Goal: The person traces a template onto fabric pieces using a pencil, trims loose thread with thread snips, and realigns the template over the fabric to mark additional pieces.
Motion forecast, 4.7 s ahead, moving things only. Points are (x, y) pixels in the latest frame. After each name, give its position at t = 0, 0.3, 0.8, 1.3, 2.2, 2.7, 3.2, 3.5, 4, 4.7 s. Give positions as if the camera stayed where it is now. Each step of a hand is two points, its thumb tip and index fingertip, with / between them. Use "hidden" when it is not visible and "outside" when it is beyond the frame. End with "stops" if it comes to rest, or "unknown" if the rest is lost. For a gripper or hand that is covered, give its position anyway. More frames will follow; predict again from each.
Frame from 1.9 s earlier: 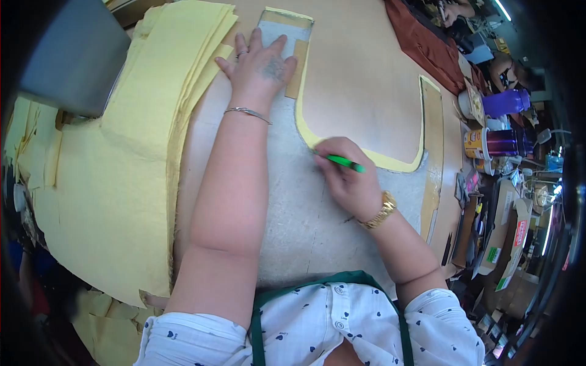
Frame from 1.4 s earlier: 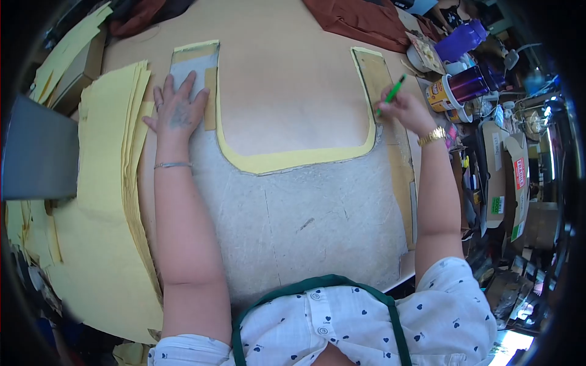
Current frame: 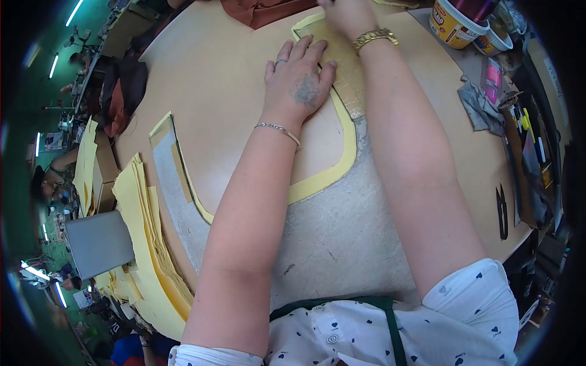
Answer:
green pencil: hidden (310, 2) outside (375, 6) (472, 227) (383, 20) (470, 347) (480, 295) (465, 217) (479, 255)
gray taped cardboard template: (302, 261) (302, 261) (302, 261) (302, 261) (302, 261) (302, 261) (302, 261) (302, 261) (305, 255) (335, 258)
yellow U-cut fabric piece: (316, 184) (316, 184) (316, 184) (316, 184) (316, 184) (316, 184) (316, 184) (316, 184) (316, 184) (301, 220)
left hand: (331, 64)/(319, 42) (335, 68)/(319, 44) (358, 81)/(330, 40) unknown
right hand: outside (311, 1)/outside (350, 6)/(356, 6) (361, 16)/(366, 15) (459, 221)/(464, 217) (372, 34)/(377, 31) (461, 345)/(465, 342) (464, 303)/(464, 295) (446, 230)/(456, 220) (468, 262)/(478, 254)

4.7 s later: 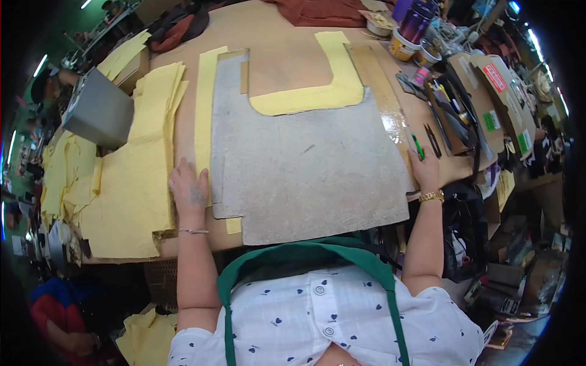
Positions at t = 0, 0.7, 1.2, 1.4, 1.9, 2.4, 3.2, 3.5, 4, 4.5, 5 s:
green pencil: (418, 148) (436, 142) (403, 121) (404, 120) (405, 117) (405, 121) (405, 121) (406, 122) (404, 121) (410, 126) (398, 153)
gray taped cardboard template: (309, 160) (320, 155) (326, 152) (320, 136) (318, 141) (324, 148) stops
yellow U-cut fabric piece: (302, 99) (208, 148) (156, 193) (109, 263) (158, 363) (143, 346) stops
yellow U-cut fabric piece: (133, 174) (133, 174) (133, 174) (133, 174) (133, 174) (133, 174) (118, 191) (130, 176) (220, 144) (284, 152) (279, 155)
left hand: (204, 172)/(183, 159) (198, 166)/(192, 170) (92, 168)/(103, 147) (55, 262)/(53, 243) outside (109, 266)/(100, 264) (158, 187)/(156, 192) (127, 174)/(124, 182) (380, 142)/(370, 132) (205, 180)/(183, 170) (190, 174)/(197, 172)
right hand: (411, 150)/(418, 153) (422, 142)/(426, 142) (397, 126)/(407, 123) (398, 121)/(408, 120) (399, 122)/(410, 122) (398, 125)/(408, 125) (398, 127)/(406, 127) (398, 126)/(406, 126) (398, 128)/(406, 127) (398, 129)/(404, 131) (394, 159)/(400, 159)

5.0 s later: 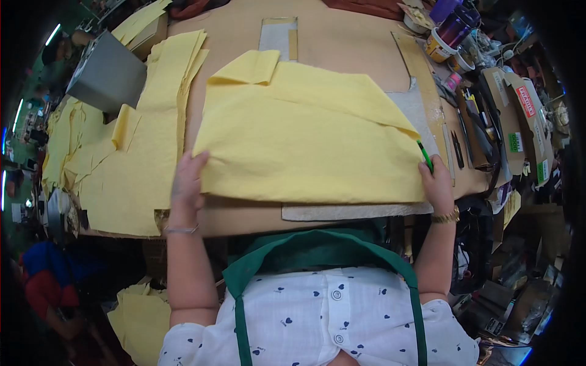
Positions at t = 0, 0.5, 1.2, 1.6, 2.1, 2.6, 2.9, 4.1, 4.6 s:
green pencil: (426, 157) (484, 9) (424, 121) (427, 138) (367, 55) (360, 33) (381, 46) (432, 117) (432, 117)
yellow U-cut fabric piece: (307, 142) outside (314, 118) (325, 140) (327, 120) (316, 105) (313, 125) (326, 147) (341, 145)
left hand: (203, 150)/(211, 148) outside (204, 125)/(218, 123) (221, 168)/(192, 137) (316, 172)/(306, 139) (315, 172)/(308, 139) (316, 171)/(307, 141) (341, 117)/(347, 110) (352, 111)/(357, 116)
right hand: (422, 163)/(427, 164) outside (410, 132)/(416, 125) (421, 148)/(426, 145) (379, 57)/(373, 52) (372, 34)/(367, 25) (383, 52)/(389, 50) (455, 147)/(464, 145) (461, 150)/(467, 144)

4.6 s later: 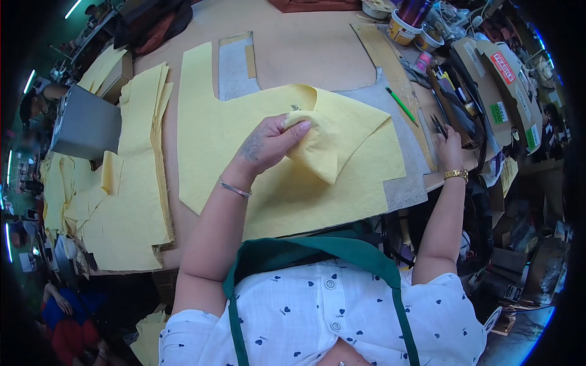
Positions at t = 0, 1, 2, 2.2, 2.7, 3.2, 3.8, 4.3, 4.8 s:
yellow U-cut fabric piece: (293, 169) (285, 181) (284, 185) (283, 186) (282, 187) (283, 187) (298, 174) (277, 153) (248, 142)
black thread snips: (440, 127) (341, 148) (343, 150) (341, 148) (339, 146) (340, 148) (431, 119) (436, 128) (436, 128)
left hand: (307, 126)/(315, 129) (321, 151)/(330, 148) (326, 154)/(334, 152) (329, 154)/(335, 154) (336, 158)/(339, 162) (337, 159)/(340, 164) (266, 139)/(274, 135) (260, 98)/(267, 94) (264, 101)/(271, 96)
right hand: (441, 133)/(447, 125) (353, 153)/(342, 152) (356, 155)/(344, 155) (354, 154)/(343, 153) (348, 153)/(342, 157) (350, 152)/(346, 162) (432, 119)/(442, 117) (319, 36)/(322, 32) (313, 12)/(320, 13)

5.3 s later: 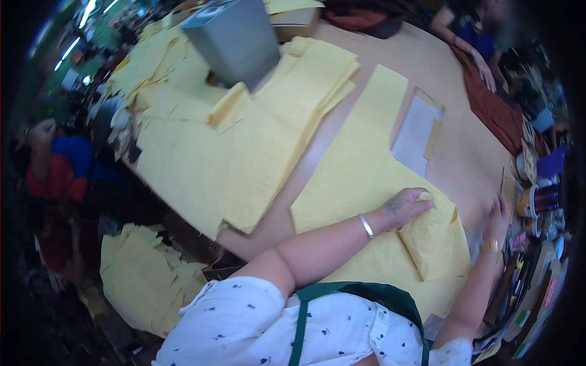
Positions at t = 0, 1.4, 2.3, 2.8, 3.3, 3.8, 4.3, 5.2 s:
green pencil: (485, 272) (485, 272) (504, 268) (509, 186) (488, 289) (483, 288) (487, 284) (523, 303)
gray taped cardboard template: (417, 133) (417, 133) (417, 133) (417, 133) (471, 285) (465, 306) (464, 307) (474, 336)
yellow U-cut fabric piece: (366, 197) (404, 250) (404, 250) (397, 239) (390, 247) (390, 253) (386, 248) (402, 248)
left hand: (433, 204)/(436, 203) (517, 111)/(496, 73) (400, 199)/(395, 170) (402, 197)/(395, 171) (386, 187)/(382, 164) (315, 220)/(303, 189) (302, 228)/(296, 204) (343, 261)/(338, 219)
right hand: (496, 202)/(496, 195) (393, 361)/outside (493, 264)/(493, 263) (500, 187)/(502, 188) (484, 282)/(486, 281) (479, 286)/(484, 287) (481, 281)/(487, 285) (512, 298)/(517, 291)

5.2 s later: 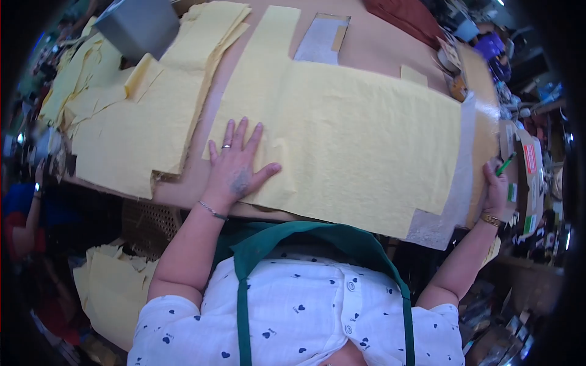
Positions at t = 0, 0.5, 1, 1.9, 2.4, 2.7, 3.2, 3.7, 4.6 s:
green pencil: (504, 167) (520, 209) (500, 228) (522, 233) (509, 294) (511, 317) (521, 319) (459, 167) (439, 145)
gray taped cardboard template: (462, 174) (509, 150) (496, 132) (497, 168) (498, 204) (505, 188) (463, 176) (358, 146) (344, 138)
yellow U-cut fabric piece: (339, 142) (336, 151) (359, 146) (348, 148) (338, 147) (336, 141) (324, 147) stops
left hand: (277, 167)/(256, 125) (277, 169)/(262, 131) (397, 56)/(383, 63) (366, 237)/(385, 209) (384, 207)/(398, 188) (378, 217)/(395, 200) (334, 70)/(338, 60) (239, 105)/(243, 86) (246, 113)/(238, 88)
right hand: (488, 166)/(489, 159) (520, 185)/(519, 187) (502, 205)/(507, 207) (519, 206)/(522, 209) (513, 269)/(519, 269) (516, 293)/(516, 292) (513, 312)/(518, 292) (446, 166)/(444, 160) (434, 145)/(433, 148)

